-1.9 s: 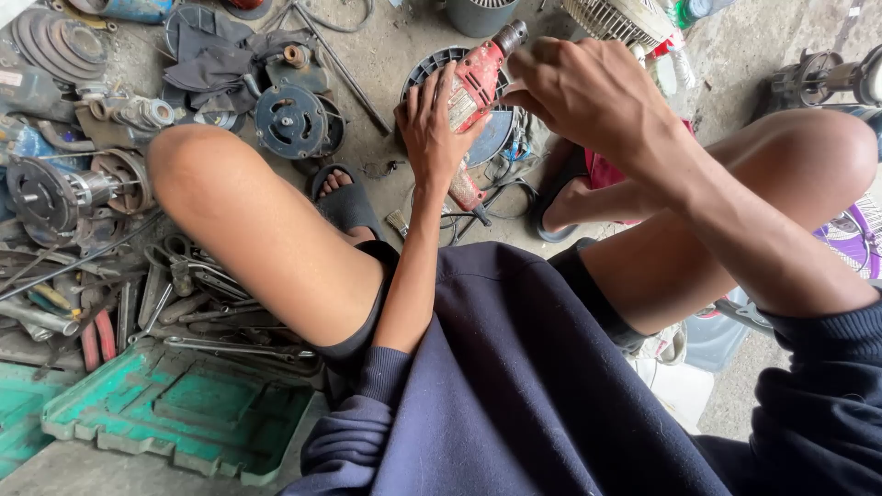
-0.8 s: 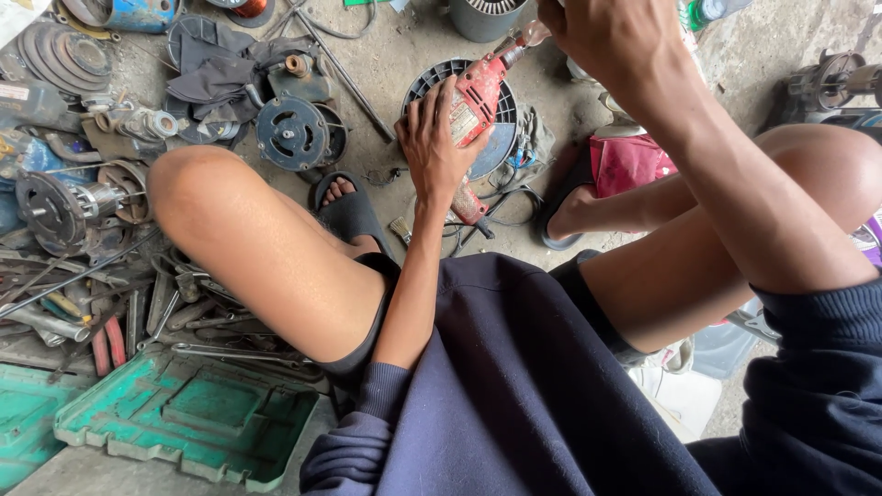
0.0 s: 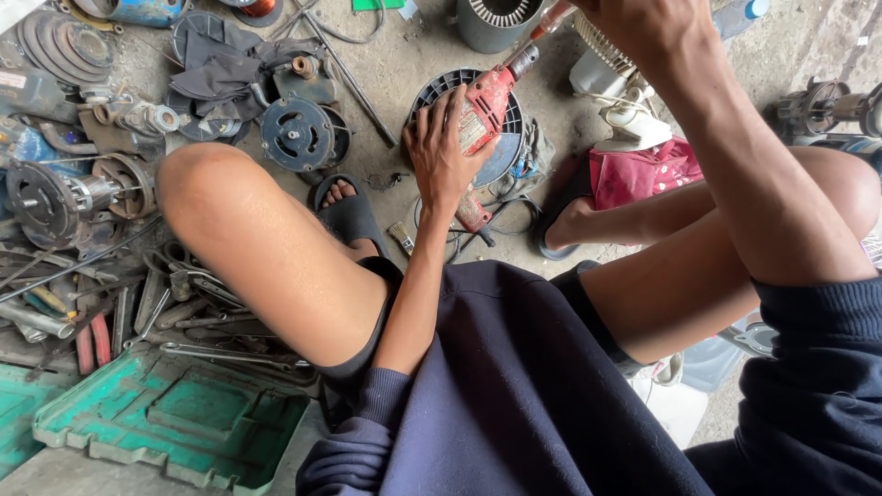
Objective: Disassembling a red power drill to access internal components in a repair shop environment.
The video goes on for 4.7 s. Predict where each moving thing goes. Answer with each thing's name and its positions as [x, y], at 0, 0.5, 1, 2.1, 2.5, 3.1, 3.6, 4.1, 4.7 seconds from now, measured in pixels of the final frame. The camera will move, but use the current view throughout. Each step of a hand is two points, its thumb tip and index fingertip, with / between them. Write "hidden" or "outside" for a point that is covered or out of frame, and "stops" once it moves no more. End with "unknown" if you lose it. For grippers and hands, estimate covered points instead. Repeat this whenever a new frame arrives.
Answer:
clear-handled screwdriver: hidden [524, 57] hidden [547, 42] [540, 38] [541, 33] [557, 28] [545, 33] [548, 34]

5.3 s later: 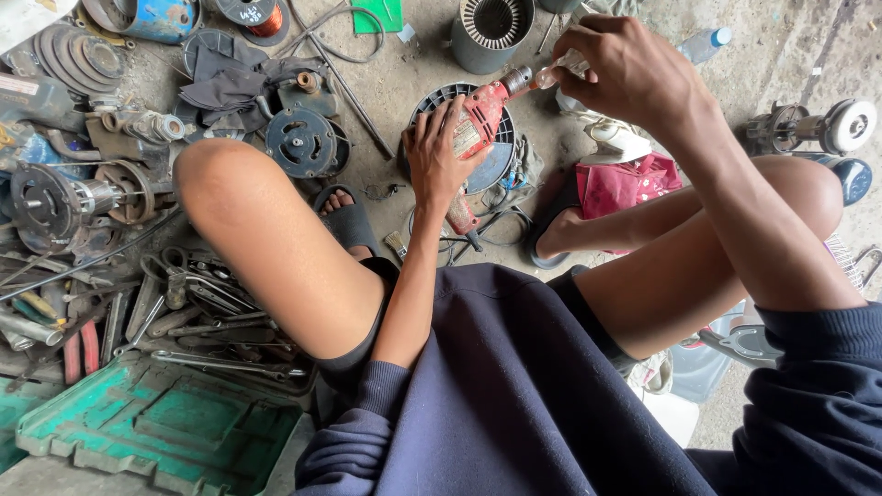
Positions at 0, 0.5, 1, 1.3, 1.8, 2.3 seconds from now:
clear-handled screwdriver: [551, 76] [554, 69] [546, 72] [545, 82] [545, 72] [535, 84]
right hand: [565, 67]/[567, 55] [569, 59]/[571, 42] [554, 69]/[554, 56] [542, 68]/[594, 83] [537, 37]/[547, 44] [581, 13]/[575, 72]

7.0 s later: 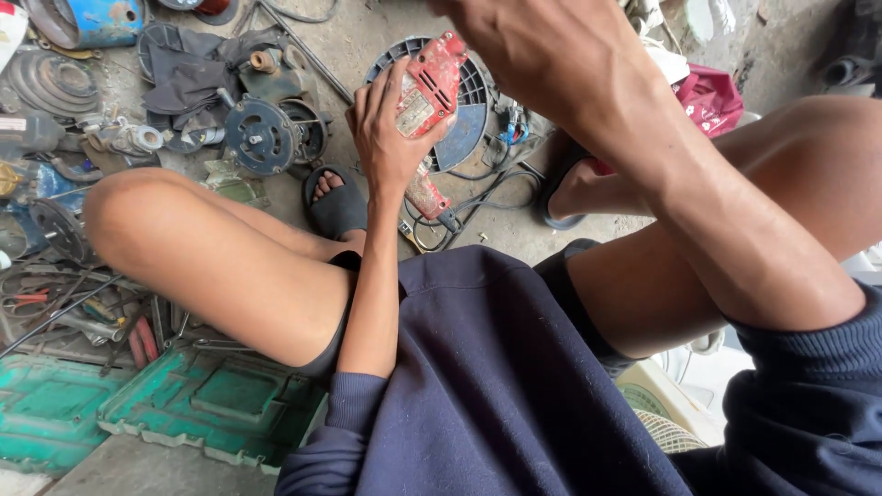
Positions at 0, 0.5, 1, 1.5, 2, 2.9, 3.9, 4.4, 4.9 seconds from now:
red power drill: [425, 96] [437, 91] [395, 124] [394, 121] [401, 118] [397, 118] [396, 119] [397, 121] [432, 113]
clear-handled screwdriver: hidden hidden [456, 30] [458, 24] [460, 17] [467, 29] [478, 20] [497, 5] outside
left hand: [449, 120]/[405, 60] [478, 106]/[421, 43] [468, 50]/[455, 32] [466, 46]/[457, 38] [466, 47]/[457, 42] [463, 51]/[455, 44] [464, 46]/[459, 39] [460, 47]/[456, 44] [449, 41]/[449, 29]
right hand: [474, 1]/outside [453, 25]/outside [473, 36]/outside [467, 40]/outside [473, 19]/outside [484, 33]/outside [492, 33]/outside [508, 18]/outside outside

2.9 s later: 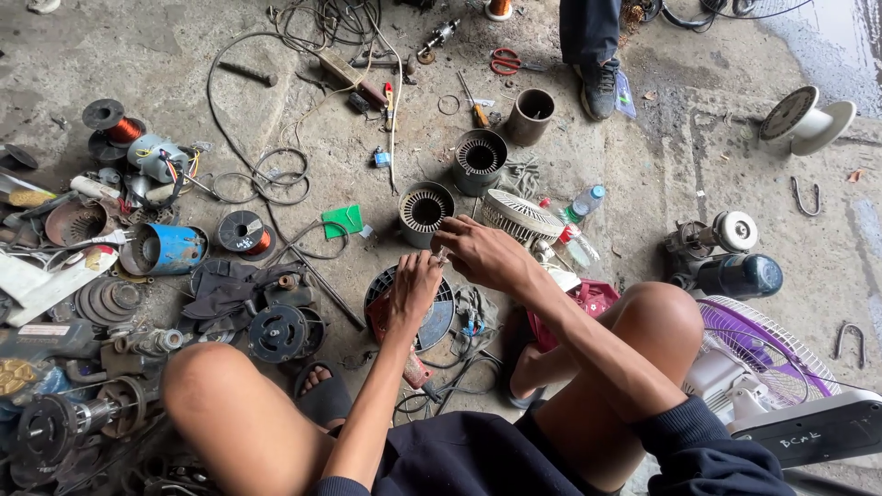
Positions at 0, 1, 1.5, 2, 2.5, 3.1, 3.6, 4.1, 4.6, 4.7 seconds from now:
red power drill: [386, 314] [385, 314] [386, 316] [417, 306] stops
clear-handled screwdriver: [442, 254] [448, 250] [460, 242] [479, 229] [473, 231] [476, 232] [484, 235] [491, 234] stops
left hand: [434, 271]/[429, 266] [435, 268]/[432, 263] [432, 268]/[430, 267] [428, 263]/[427, 256] [413, 236]/[413, 244] [435, 262]/[420, 273] [427, 272]/[432, 274] [408, 260]/[412, 260] [394, 280]/[394, 268] [391, 283]/[393, 273]
right hand: [452, 256]/[433, 236] [457, 256]/[444, 235] [466, 248]/[455, 225] [486, 230]/[478, 210] [488, 230]/[475, 216] [488, 233]/[477, 220] [489, 235]/[484, 220] [495, 235]/[491, 219] stops

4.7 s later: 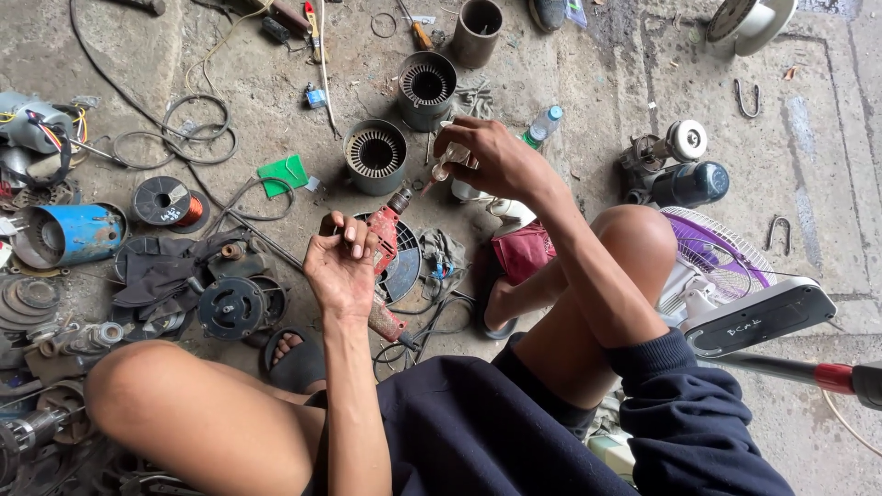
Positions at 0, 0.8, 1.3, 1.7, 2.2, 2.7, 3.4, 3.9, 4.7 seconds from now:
red power drill: [380, 254] [380, 254] [380, 254] [366, 259] [360, 257] [363, 258] [365, 248] stops
clear-handled screwdriver: [444, 168] [396, 169] [387, 190] [379, 195] [369, 205] [370, 199] [371, 192] [368, 200] [370, 202]
left hand: [335, 235]/[335, 223] [326, 266]/[315, 256] [311, 265]/[308, 264] [332, 271]/[325, 265] [326, 269]/[326, 264] [324, 270]/[324, 263] [335, 263]/[331, 265] [330, 259]/[329, 260] [327, 252]/[327, 257]
right hand: [447, 169]/[442, 153] [385, 171]/[396, 144] [377, 189]/[383, 164] [372, 197]/[377, 171] [377, 217]/[360, 202] [372, 208]/[358, 189] stops

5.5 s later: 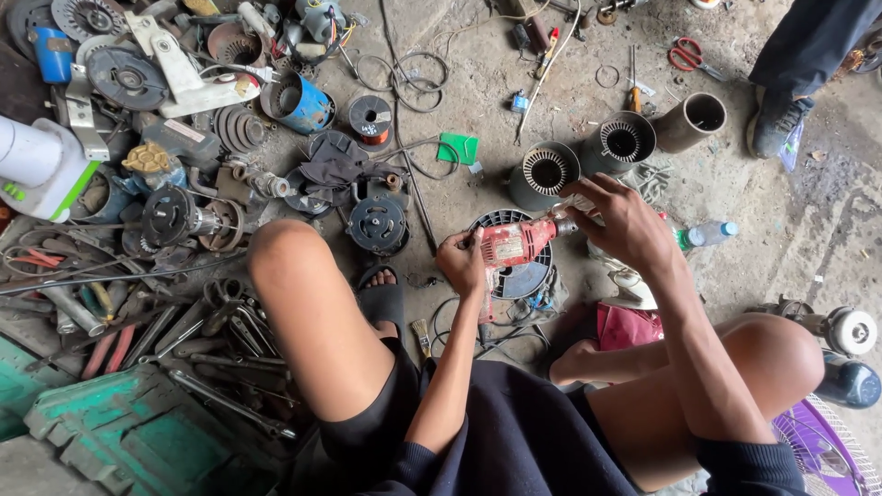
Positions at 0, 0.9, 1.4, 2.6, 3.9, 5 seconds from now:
clear-handled screwdriver: [568, 208] [536, 217] [532, 214] [531, 218] stops
left hand: [481, 231]/[476, 236] [481, 237]/[479, 230] [475, 238]/[474, 235] [481, 240]/[481, 236] [484, 250]/[484, 238] [478, 243]/[481, 235]
right hand: [570, 208]/[562, 190] [532, 224]/[525, 212] stops

